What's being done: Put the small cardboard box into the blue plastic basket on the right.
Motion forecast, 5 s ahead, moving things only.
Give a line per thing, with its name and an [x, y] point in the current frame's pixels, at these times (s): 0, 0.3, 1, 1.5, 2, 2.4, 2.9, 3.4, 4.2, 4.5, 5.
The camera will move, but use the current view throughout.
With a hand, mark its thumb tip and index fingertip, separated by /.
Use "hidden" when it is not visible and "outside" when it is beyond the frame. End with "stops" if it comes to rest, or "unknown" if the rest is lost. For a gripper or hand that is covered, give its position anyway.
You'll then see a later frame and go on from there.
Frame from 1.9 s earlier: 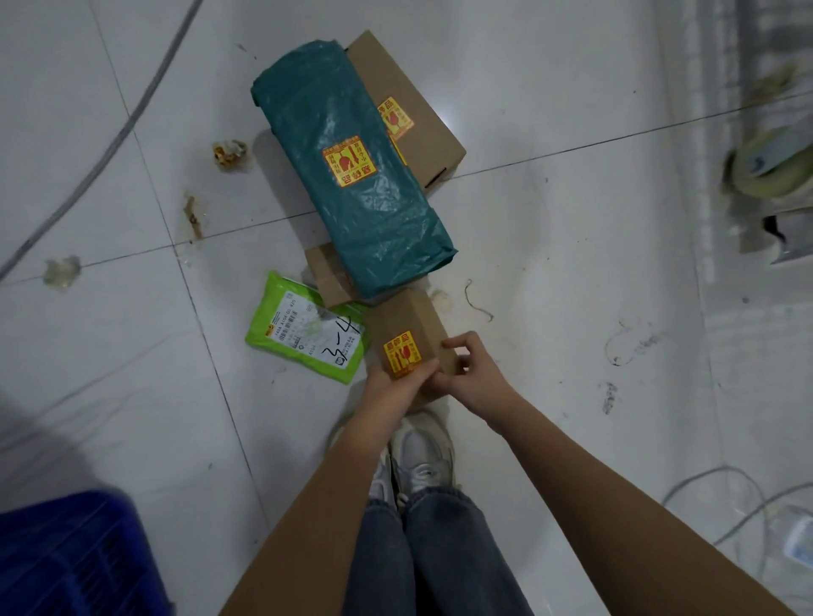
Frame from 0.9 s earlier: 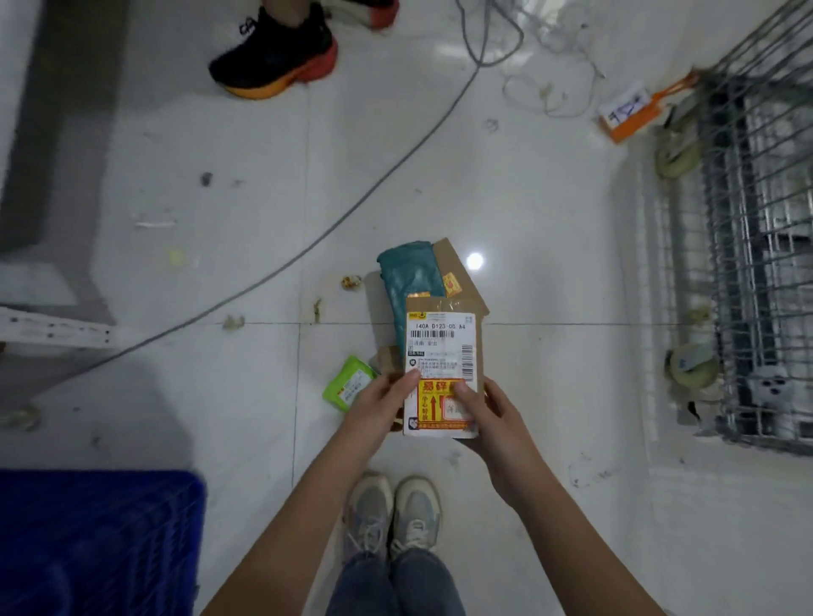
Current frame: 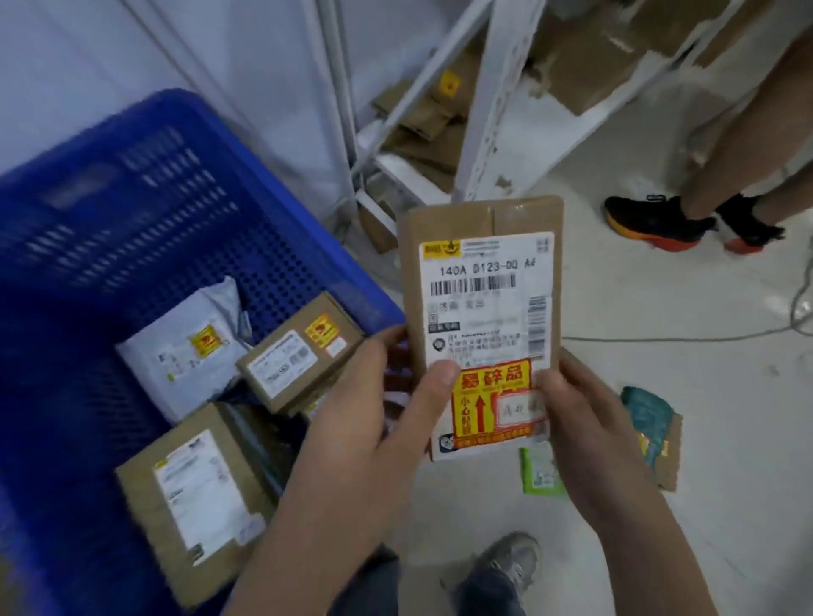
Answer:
small cardboard box: [485, 324] [293, 348] [372, 395] [360, 373] [337, 366] stops
small cardboard box: [579, 456] [579, 456] [579, 456] [579, 456] [579, 456] [579, 456] [579, 456] [579, 456] [585, 495] [592, 503] [653, 466]
left hand: [443, 351]/[440, 324] [282, 359]/[296, 356] [368, 413]/[369, 409] [368, 412]/[370, 422] [360, 320]/[375, 321] [645, 473]/[640, 473] [576, 466]/[569, 471] [580, 462]/[565, 450] [591, 477]/[569, 476] [593, 471]/[581, 468] [650, 462]/[637, 446]
right hand: [530, 385]/[510, 349] [324, 352]/[321, 335] [398, 408]/[402, 400] [381, 388]/[382, 372] [497, 341]/[480, 334] [630, 476]/[619, 475] [687, 558]/[679, 559] [613, 514]/[615, 520] [584, 508]/[599, 527] [578, 517]/[606, 523] [663, 485]/[636, 485]

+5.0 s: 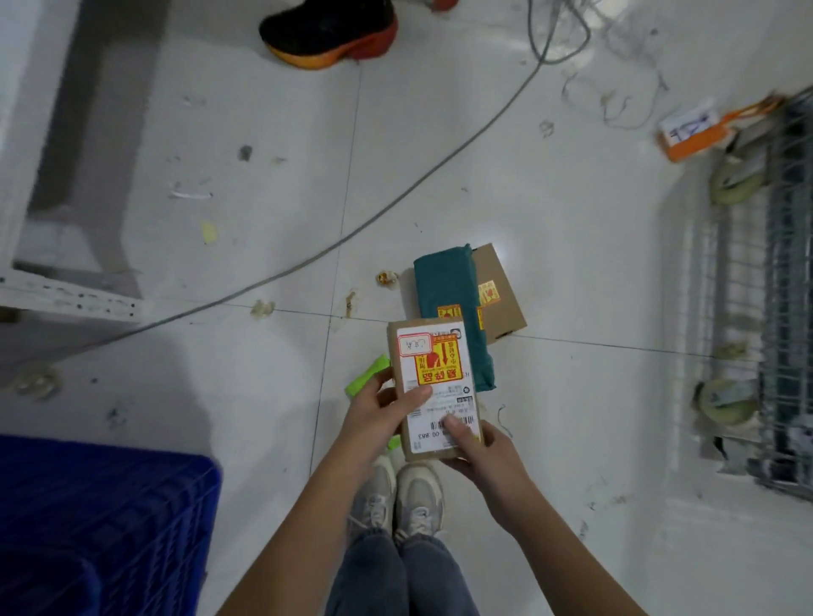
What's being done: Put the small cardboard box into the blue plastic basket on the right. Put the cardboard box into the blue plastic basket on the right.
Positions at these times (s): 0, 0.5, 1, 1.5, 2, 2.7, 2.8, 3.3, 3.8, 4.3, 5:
small cardboard box: [436, 387] [130, 488] hidden outside outside outside stops
left hand: [426, 390]/[410, 371] outside unknown
right hand: [442, 423]/[437, 420] [216, 472]/[242, 414] unknown

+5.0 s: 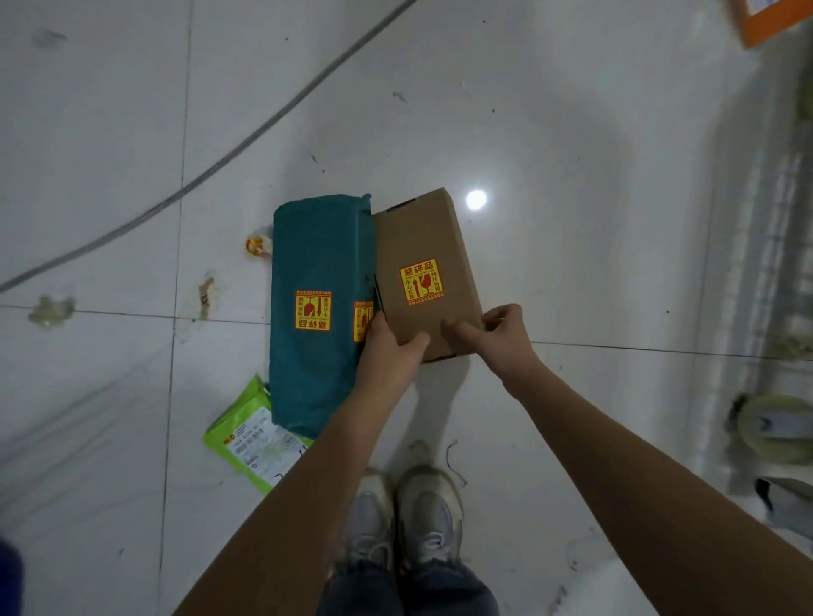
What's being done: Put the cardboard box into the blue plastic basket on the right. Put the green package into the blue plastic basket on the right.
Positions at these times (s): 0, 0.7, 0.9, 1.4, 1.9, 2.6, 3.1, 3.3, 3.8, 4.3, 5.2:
flat cardboard box: [426, 276] [428, 449] [438, 530] hidden hidden hidden hidden hidden hidden hidden hidden
left hand: [427, 333]/[399, 303] [402, 452]/[346, 417] outside/[221, 531] unknown
right hand: [447, 318]/[483, 313] [521, 423]/[520, 407] [623, 472]/[592, 414] unknown

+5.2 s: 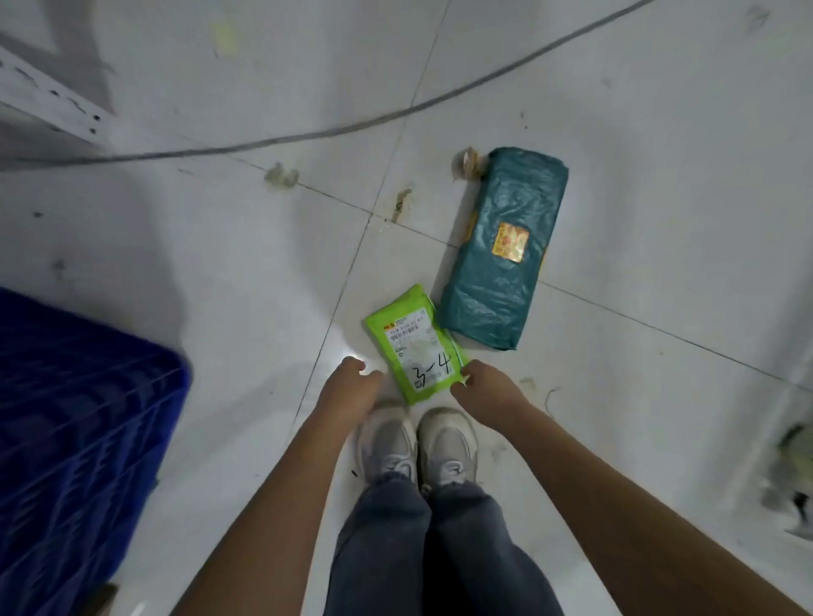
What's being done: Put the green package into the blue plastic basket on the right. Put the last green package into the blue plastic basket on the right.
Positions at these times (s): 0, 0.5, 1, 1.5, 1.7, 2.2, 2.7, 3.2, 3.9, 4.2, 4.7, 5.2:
small lime green package: [417, 344] [410, 358] [414, 266] hidden hidden hidden hidden hidden hidden hidden hidden hidden
left hand: [379, 382]/[368, 372] [395, 361]/[394, 354] [360, 292]/[335, 314] unknown
right hand: [455, 385]/[462, 377] [421, 347]/[425, 347] [427, 287]/[423, 274] unknown

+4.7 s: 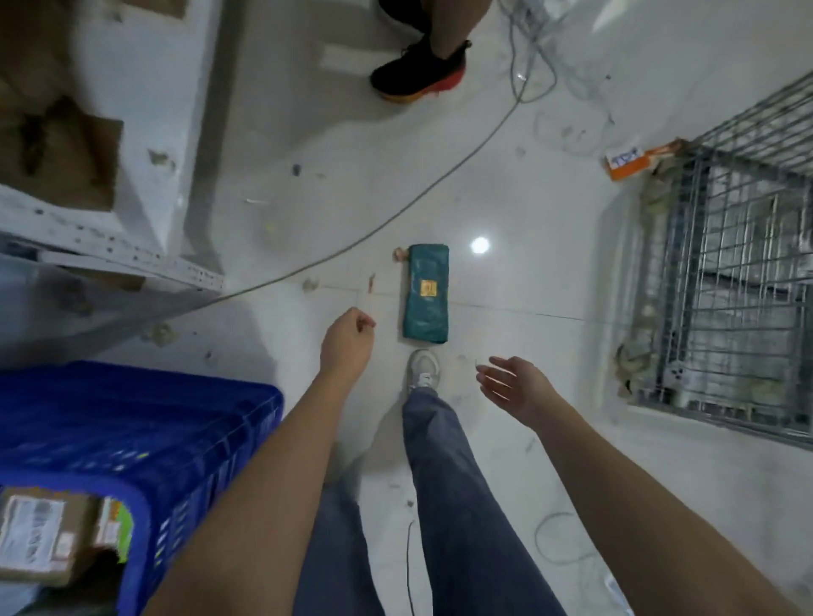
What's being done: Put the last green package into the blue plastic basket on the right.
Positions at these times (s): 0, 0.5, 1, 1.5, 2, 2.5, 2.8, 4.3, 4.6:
long dark green package: [427, 292] [427, 292] [427, 288] [441, 290] [473, 274] [461, 176] [511, 111] outside outside
left hand: [361, 327]/[371, 329] [420, 300]/[410, 292] [419, 305]/[410, 297] [428, 299]/[426, 294] [444, 284]/[456, 246] [458, 170]/[445, 161] [489, 96]/[461, 91] outside outside
right hand: [504, 364]/[486, 362] [458, 320]/[457, 320] [438, 311]/[452, 308] [440, 307]/[456, 312] [481, 263]/[476, 272] [512, 225]/[509, 220] [558, 173]/[531, 178] outside outside

